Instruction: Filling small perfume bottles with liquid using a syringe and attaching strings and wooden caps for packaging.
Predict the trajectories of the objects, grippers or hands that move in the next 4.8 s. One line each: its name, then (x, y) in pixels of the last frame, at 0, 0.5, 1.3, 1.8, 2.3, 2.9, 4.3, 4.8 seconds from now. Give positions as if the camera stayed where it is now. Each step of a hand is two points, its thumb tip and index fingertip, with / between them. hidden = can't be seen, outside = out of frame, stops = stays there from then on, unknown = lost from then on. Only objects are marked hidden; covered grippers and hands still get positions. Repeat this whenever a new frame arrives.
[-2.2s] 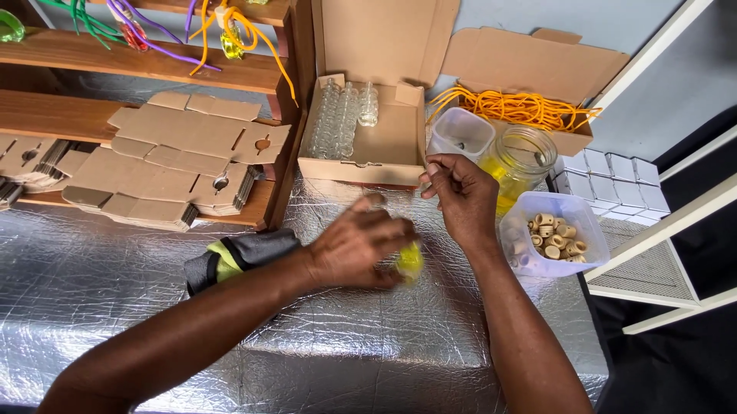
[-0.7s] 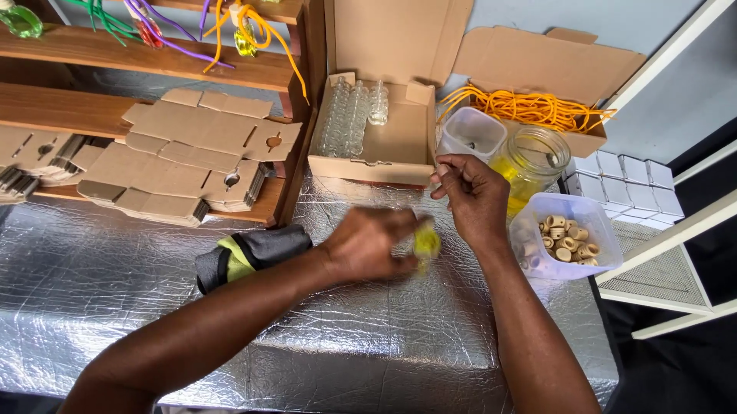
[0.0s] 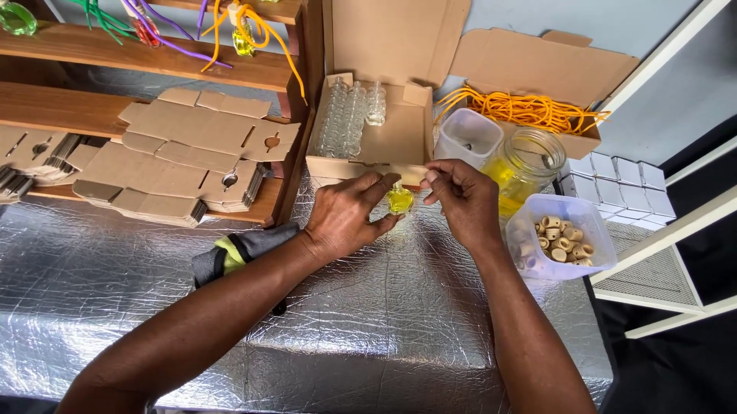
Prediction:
small glass bottle of yellow perfume: (400, 200) (397, 199) (395, 215) (377, 238) (380, 246) (383, 242) (402, 199) (397, 196)
left hand: (394, 217)/(397, 176) (392, 217)/(396, 181) (369, 201)/(373, 205) (357, 184)/(369, 185) (356, 182)/(369, 179) (362, 182)/(373, 185) (384, 181)/(386, 181) (402, 212)/(398, 190)
right hand: (433, 175)/(427, 167) (408, 203)/(403, 180) (397, 223)/(389, 200) (374, 252)/(365, 229) (379, 262)/(364, 240) (381, 254)/(367, 230) (397, 208)/(399, 189) (391, 206)/(406, 186)

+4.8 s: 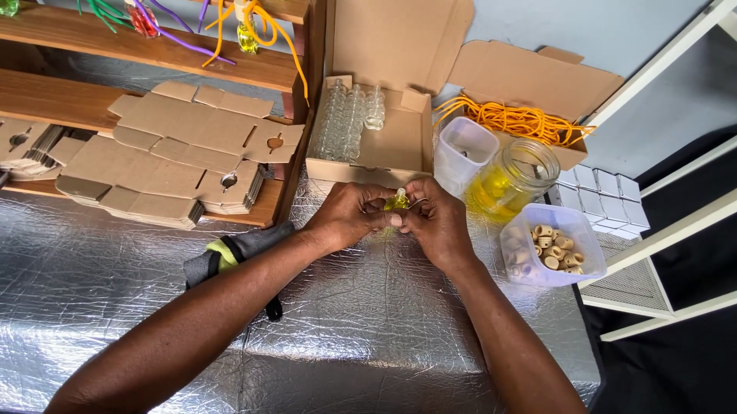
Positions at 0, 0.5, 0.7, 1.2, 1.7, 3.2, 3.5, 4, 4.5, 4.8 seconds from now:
wooden bottle cap: hidden hidden hidden hidden hidden hidden hidden hidden (488, 260) (442, 261)
left hand: (402, 219)/(398, 196) (393, 217)/(397, 203) (394, 224)/(399, 200) (397, 228)/(402, 192) (405, 215)/(403, 209) (398, 218)/(403, 213) (397, 218)/(401, 212) (393, 219)/(398, 219) (425, 263)/(435, 243) (428, 276)/(441, 252)
right hand: (391, 212)/(405, 193) (399, 205)/(402, 199) (399, 212)/(397, 198) (567, 217)/(559, 215) (533, 248)/(515, 242) (516, 273)/(517, 263) (517, 282)/(514, 268) (555, 261)/(553, 256) (494, 267)/(483, 247) (447, 263)/(449, 248)

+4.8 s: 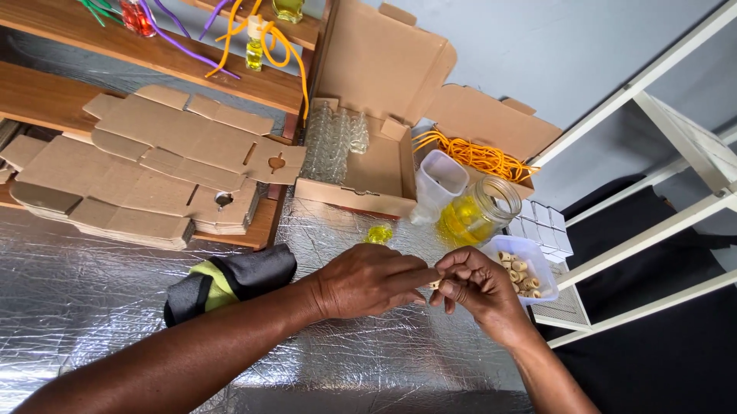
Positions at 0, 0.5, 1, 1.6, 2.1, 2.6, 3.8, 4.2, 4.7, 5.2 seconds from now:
wooden bottle cap: (435, 283) (425, 287) (417, 286) (418, 292) (417, 282) (406, 255) (408, 261) (408, 261) (407, 260) (408, 267)
orange cord: hidden hidden hidden hidden (538, 105) (683, 273) (428, 352) (428, 354) stops
left hand: (421, 298)/(438, 275) (418, 294)/(439, 279) (406, 292)/(422, 285) (411, 297)/(424, 290) (412, 285)/(425, 280) (404, 257)/(413, 249) (406, 258)/(416, 253) (407, 271)/(417, 251) (406, 273)/(413, 247) (411, 278)/(411, 262)
right hand: (439, 285)/(439, 271) (471, 214)/(463, 209) (438, 144)/(426, 139) (479, 159)/(468, 159) (583, 64)/(583, 50) (704, 197)/(718, 206) (427, 274)/(424, 274) (422, 272)/(421, 271) (419, 275)/(422, 260) (417, 277)/(415, 272)

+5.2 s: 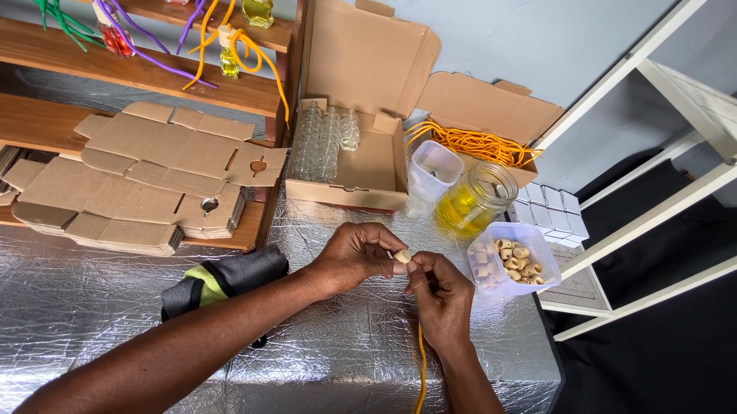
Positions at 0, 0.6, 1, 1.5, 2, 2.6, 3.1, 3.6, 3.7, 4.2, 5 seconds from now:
left hand: (405, 267)/(405, 251) (401, 269)/(403, 253) (403, 267)/(404, 249) (402, 263)/(409, 251) (409, 276)/(411, 254) (410, 274)/(411, 254) (409, 273)/(411, 258) (407, 268)/(409, 250) (408, 267)/(409, 251) (406, 265)/(407, 252) (394, 253)/(402, 254)

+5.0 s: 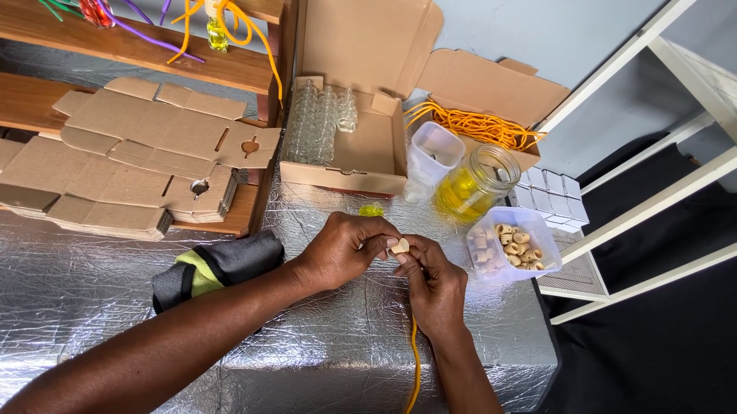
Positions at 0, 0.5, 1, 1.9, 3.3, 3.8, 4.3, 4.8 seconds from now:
wooden bottle cap: (400, 246) (400, 246) (414, 244) (426, 242) (412, 243) stops
orange cord: (415, 339) (416, 336) (414, 241) (403, 232) (428, 257) (401, 274) (398, 277) (398, 280)
left hand: (393, 237)/(401, 239) (390, 235)/(389, 235) (322, 150)/(329, 155) (345, 167)/(349, 170) (403, 268)/(401, 272) (400, 251)/(404, 256) stops
right hand: (401, 253)/(402, 237) (399, 253)/(403, 241) (411, 246)/(412, 243) (422, 246)/(427, 240) (425, 324)/(422, 325) (415, 275)/(418, 258) (403, 270)/(403, 258) (398, 270)/(399, 260)

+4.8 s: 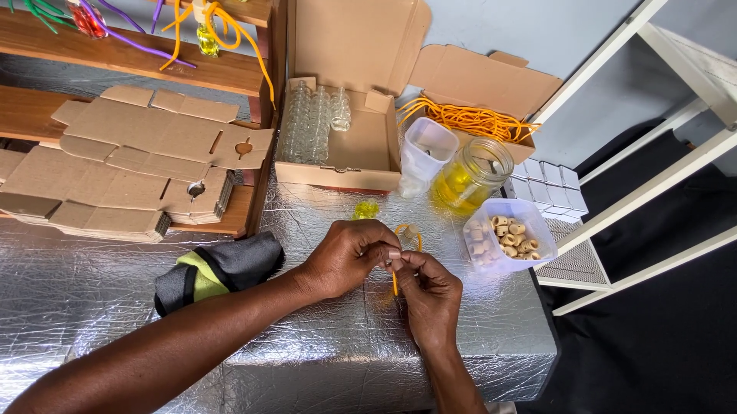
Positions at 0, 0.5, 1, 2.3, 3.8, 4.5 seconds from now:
wooden bottle cap: (405, 233) (407, 232) (407, 235) (411, 269) stops
orange cord: (395, 274) (394, 257) (403, 252) (384, 283) stops
left hand: (396, 247)/(398, 253) (392, 241)/(394, 246) (404, 256)/(411, 250) (406, 264)/(405, 276) (406, 268)/(404, 280) (404, 271)/(405, 280)
right hand: (394, 264)/(395, 254) (386, 267)/(385, 254) (397, 260)/(386, 273) (493, 245)/(481, 237) (472, 266)/(472, 256) (478, 264)/(479, 255)

